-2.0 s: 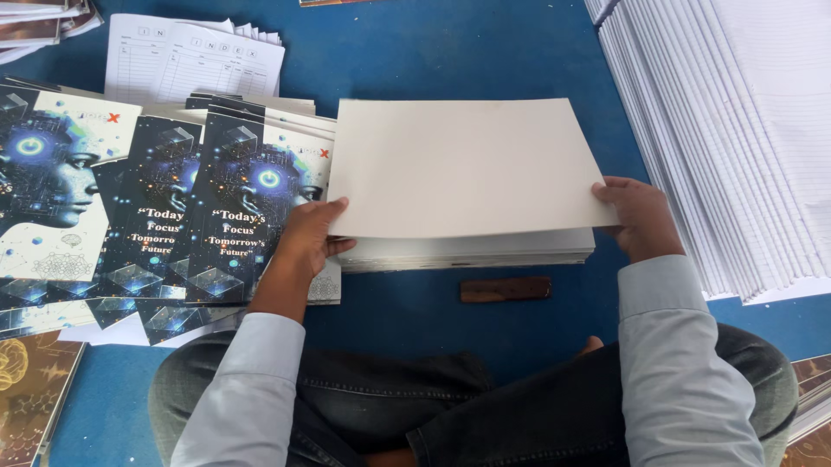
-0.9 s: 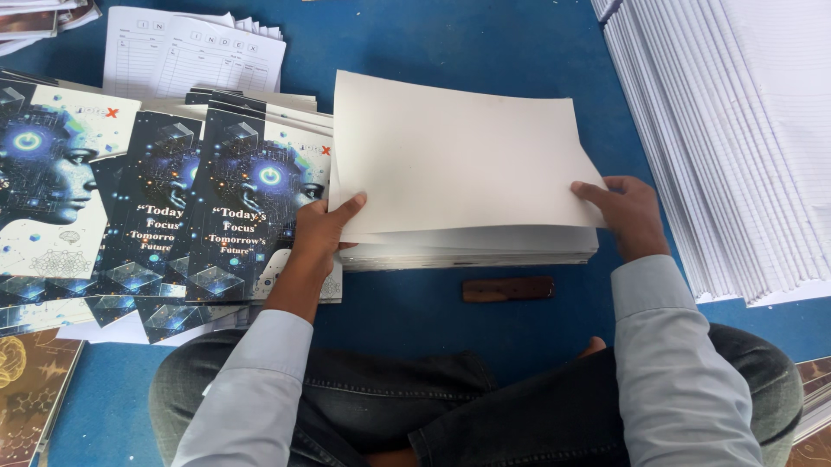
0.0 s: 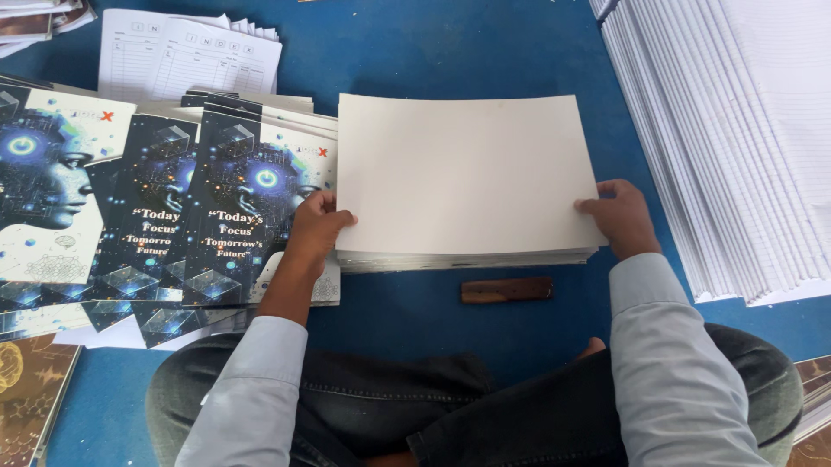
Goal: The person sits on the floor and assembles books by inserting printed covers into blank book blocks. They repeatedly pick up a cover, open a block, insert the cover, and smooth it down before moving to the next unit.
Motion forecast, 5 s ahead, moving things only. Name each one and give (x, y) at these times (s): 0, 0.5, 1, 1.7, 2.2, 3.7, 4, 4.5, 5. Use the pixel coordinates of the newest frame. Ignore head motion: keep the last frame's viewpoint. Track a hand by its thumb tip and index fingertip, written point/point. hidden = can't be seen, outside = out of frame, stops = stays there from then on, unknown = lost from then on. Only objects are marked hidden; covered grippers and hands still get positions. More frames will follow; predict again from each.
printed notebook cover: (465, 175) (454, 174) (457, 174) (454, 177) (455, 179) (467, 178) (479, 173) (508, 173) (486, 174)
left hand: (357, 211)/(348, 198) (351, 207)/(346, 190) (350, 212)/(350, 190) (346, 191)/(331, 165) (339, 171)/(336, 168) (350, 179)/(348, 154) (356, 172)/(353, 158) (373, 178)/(368, 163) (374, 182)/(368, 165)
right hand: (578, 204)/(599, 190) (569, 206)/(587, 187) (570, 204)/(587, 187) (564, 202)/(581, 184) (566, 168)/(572, 178) (573, 157)/(575, 150) (593, 151)/(597, 148) (616, 101)/(613, 122) (552, 92)/(530, 114)

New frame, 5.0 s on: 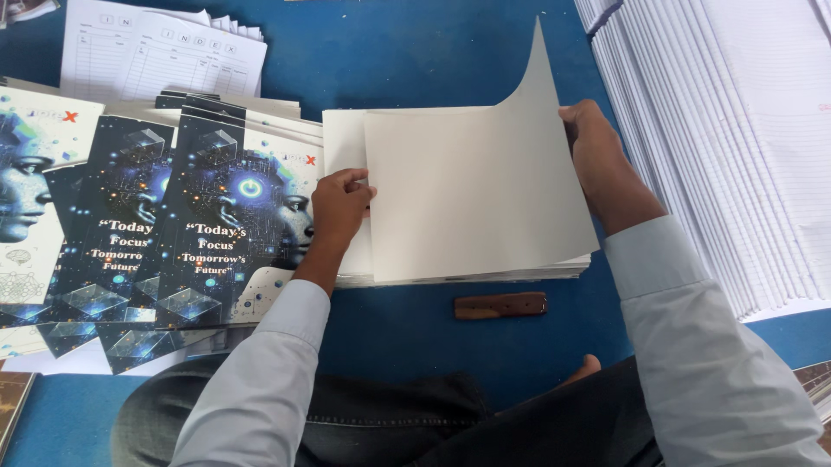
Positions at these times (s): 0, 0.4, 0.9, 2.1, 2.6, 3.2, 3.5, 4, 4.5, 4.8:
printed notebook cover: (491, 188) (483, 187) (461, 177) (438, 187) (437, 188) (436, 191) (438, 191) (441, 192) (444, 197) (447, 197)
left hand: (372, 192)/(365, 173) (372, 190)/(366, 174) (371, 191)/(368, 172) (383, 191)/(372, 184) (384, 193)/(377, 183) (372, 190)/(374, 176) (380, 192)/(385, 173) (424, 236)/(406, 197) (427, 244)/(429, 178) (428, 245)/(430, 178)
right hand: (566, 109)/(539, 129) (528, 135)/(518, 104) (450, 164)/(482, 117) (428, 187)/(453, 139) (424, 190)/(449, 144) (422, 192)/(445, 148) (426, 190)/(446, 152) (433, 189)/(448, 153) (482, 292)/(496, 285) (504, 313)/(500, 304)

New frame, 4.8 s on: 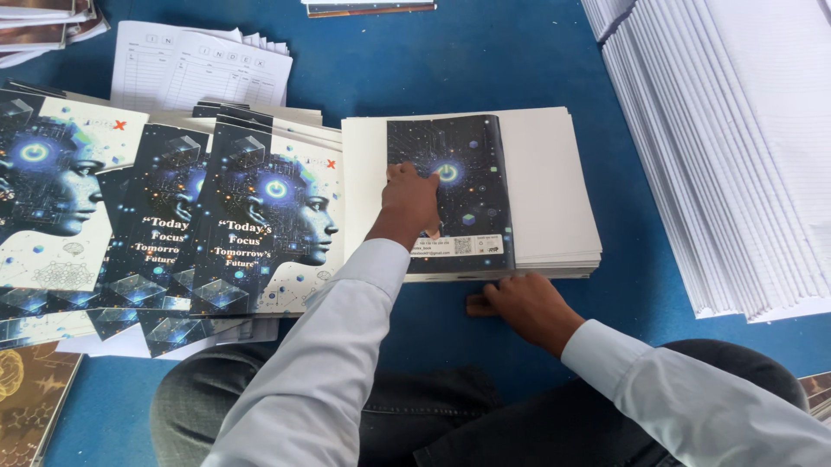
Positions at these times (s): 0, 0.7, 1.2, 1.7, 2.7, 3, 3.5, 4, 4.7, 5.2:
printed notebook cover: (449, 193) (446, 191) (445, 191) (446, 195) (448, 194) (447, 195) (449, 193) (433, 171) (261, 196) (250, 202)
brown wooden creasing block: (506, 304) (501, 248) (499, 197) (497, 124) (510, 263) (511, 295) (513, 288) stops
left hand: (431, 239)/(433, 176) (436, 238)/(432, 172) (443, 256)/(430, 171) (441, 254)/(431, 172) (443, 253)/(434, 174) (443, 254)/(433, 171) (467, 217)/(445, 204) (492, 191)/(467, 173) (193, 220)/(179, 174) (180, 240)/(167, 198)
right hand: (505, 304)/(501, 296) (508, 257)/(494, 238) (499, 207)/(496, 192) (496, 129)/(492, 123) (523, 265)/(506, 264) (505, 294)/(515, 289) (506, 243)/(509, 227) (533, 209)/(503, 205) (561, 224)/(593, 223) (568, 221)/(604, 210)

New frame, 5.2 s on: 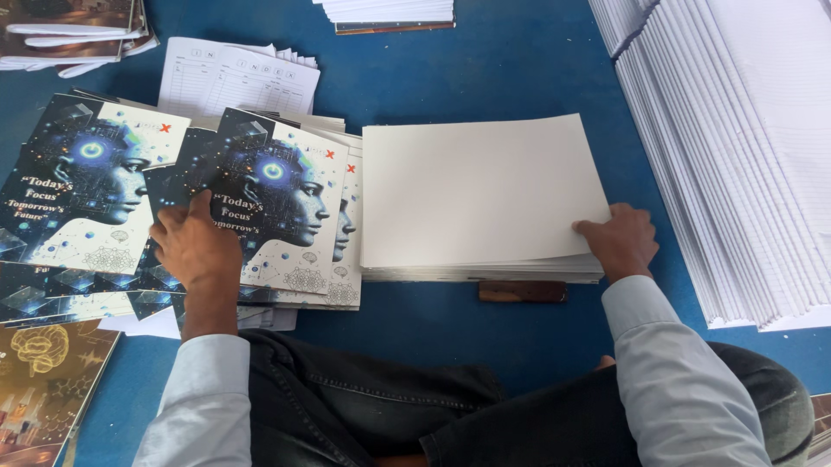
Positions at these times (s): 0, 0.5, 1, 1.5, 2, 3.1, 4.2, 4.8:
printed notebook cover: (275, 201) (294, 212) stops
printed notebook cover: (480, 192) (481, 181) (489, 185) (486, 183) (470, 170) (454, 185) stops
left hand: (212, 232)/(203, 194) (337, 198)/(322, 196) (378, 206)/(371, 191) (400, 212)/(395, 191) (397, 212)/(396, 192) (402, 208)/(397, 205) (419, 212)/(416, 206) (438, 222)/(452, 185)
right hand: (576, 225)/(612, 215) (606, 200)/(610, 198) (616, 191)/(617, 187) (535, 172)/(531, 180) (480, 195)/(471, 172) (442, 218)/(463, 157) (438, 213)/(466, 165) (511, 228)/(520, 232)

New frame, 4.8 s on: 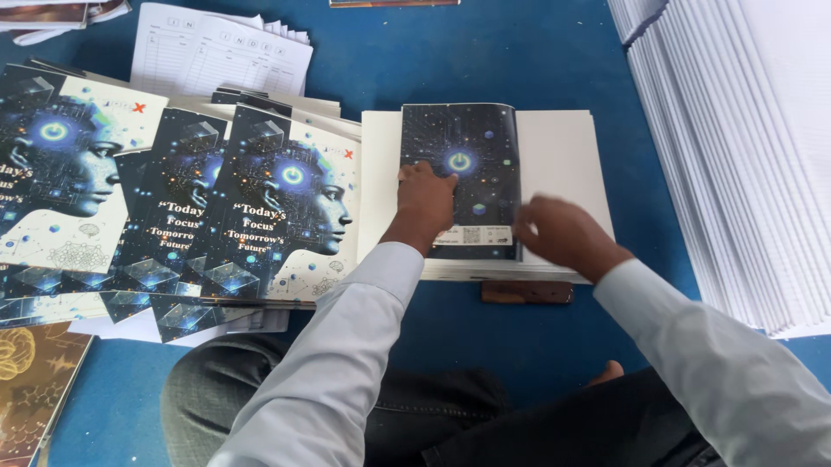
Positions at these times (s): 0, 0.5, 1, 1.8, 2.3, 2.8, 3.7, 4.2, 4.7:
printed notebook cover: (458, 182) (461, 183) (462, 181) (460, 178) (461, 182) (461, 184) (464, 181) (464, 183) (460, 160)
brown wooden creasing block: (526, 292) (523, 293) (517, 289) (517, 201) (516, 122) (515, 137) (520, 273) (517, 288) (517, 288)
left hand: (438, 217)/(452, 178) (445, 216)/(454, 177) (448, 217)/(468, 177) (449, 247)/(467, 177) (448, 245)/(467, 178) (448, 246)/(468, 179) (454, 243)/(472, 177) (452, 245)/(467, 181) (521, 183)/(470, 156)
right hand: (516, 227)/(525, 230) (524, 297)/(522, 290) (524, 298)/(514, 286) (518, 210)/(510, 193) (519, 123)/(495, 108) (516, 136)/(502, 131) (525, 271)/(508, 272) (516, 236)/(536, 218) (509, 221)/(503, 194)

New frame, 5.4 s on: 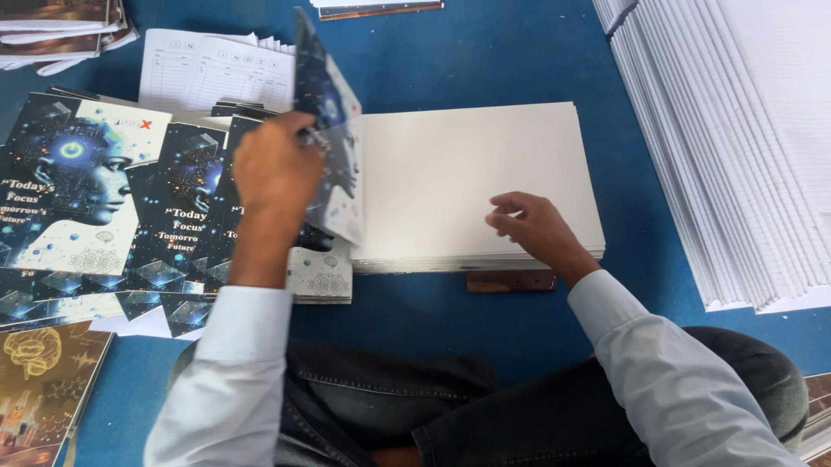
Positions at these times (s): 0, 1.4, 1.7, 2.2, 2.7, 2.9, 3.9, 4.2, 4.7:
printed notebook cover: (325, 136) (265, 195) (276, 192) (275, 191) (277, 192) (272, 190) (45, 203) (63, 216) (48, 210)
left hand: (303, 146)/(308, 119) (231, 226)/(169, 206) (259, 225)/(205, 201) (256, 222)/(199, 211) (256, 224)/(232, 215) (250, 225)/(226, 209) (22, 231)/(10, 223) (34, 241)/outside (188, 159)/(186, 146)
right hand: (490, 217)/(494, 203) (545, 216)/(595, 208) (545, 217)/(594, 207) (543, 217)/(591, 210) (542, 218)/(590, 213) (543, 220)/(591, 215) (547, 222)/(600, 216) (546, 221)/(597, 215) (554, 220)/(602, 214)

